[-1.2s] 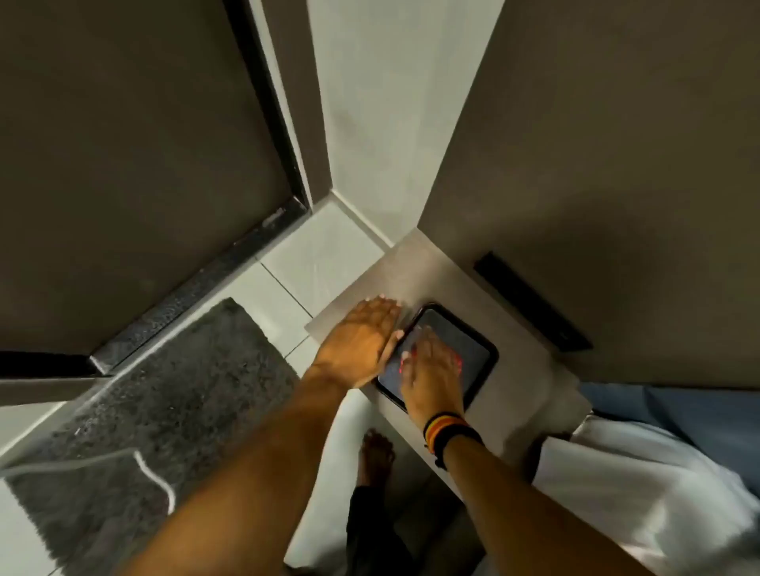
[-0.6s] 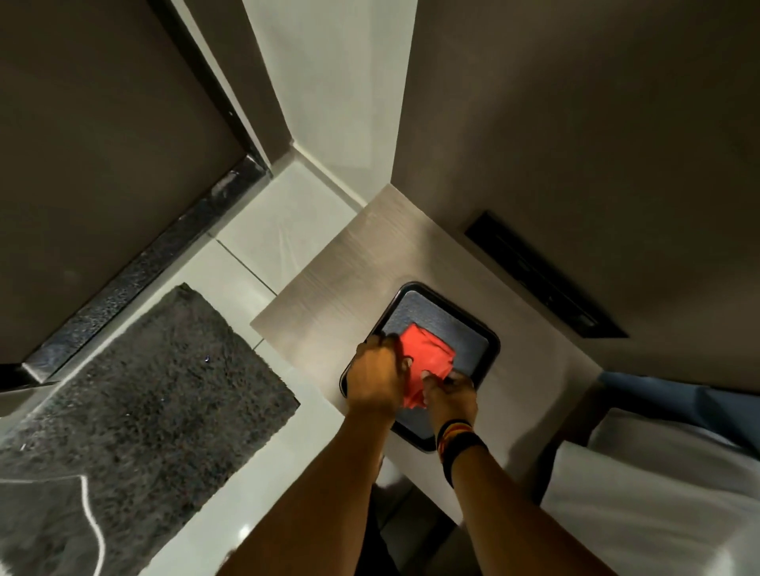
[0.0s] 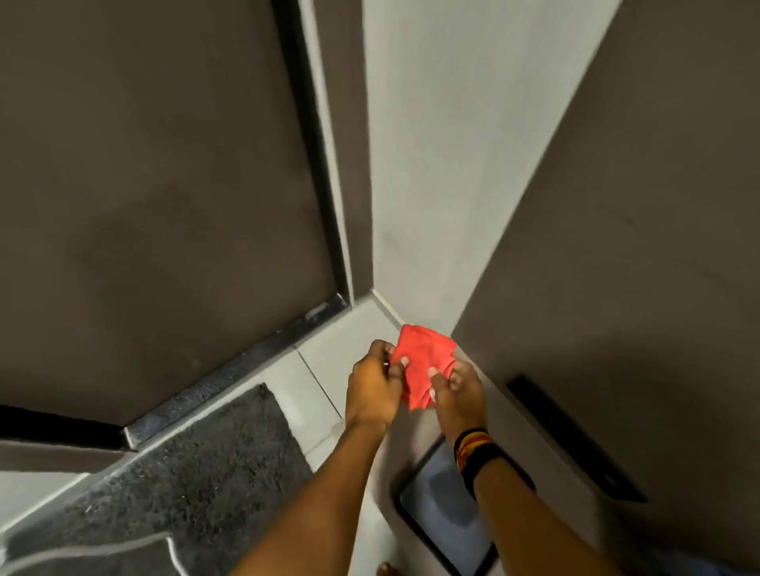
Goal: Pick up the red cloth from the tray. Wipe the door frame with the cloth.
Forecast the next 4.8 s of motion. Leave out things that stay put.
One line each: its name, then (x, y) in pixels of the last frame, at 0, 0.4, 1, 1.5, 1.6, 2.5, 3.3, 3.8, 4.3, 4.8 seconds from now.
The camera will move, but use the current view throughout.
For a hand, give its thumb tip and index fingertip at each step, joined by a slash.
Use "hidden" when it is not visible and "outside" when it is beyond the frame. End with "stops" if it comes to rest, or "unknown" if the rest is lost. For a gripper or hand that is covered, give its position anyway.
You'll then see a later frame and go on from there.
folded red cloth: (423, 365) outside hidden hidden hidden hidden hidden hidden hidden hidden
left hand: (403, 356)/(398, 360) outside unknown
right hand: (430, 372)/(438, 379) outside/(7, 99) unknown

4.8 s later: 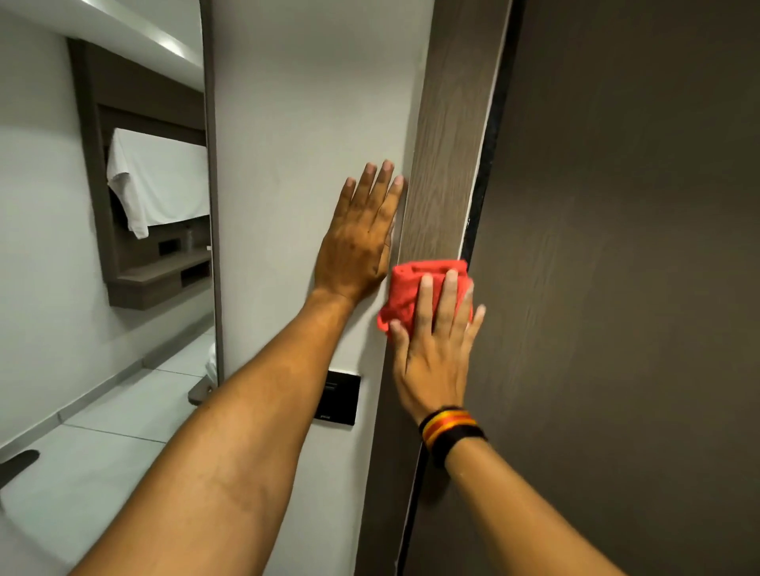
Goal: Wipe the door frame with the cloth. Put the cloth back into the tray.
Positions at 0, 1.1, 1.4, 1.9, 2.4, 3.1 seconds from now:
folded red cloth: (426, 300) (457, 112) (455, 161) (614, 364) outside hidden
left hand: (382, 221)/(389, 174) (387, 226)/(388, 201) (441, 138)/(417, 133) (606, 319)/(588, 309) outside unknown
right hand: (393, 320)/(428, 278) (422, 146)/(463, 87) (435, 202)/(458, 129) (620, 362)/(615, 339) outside unknown

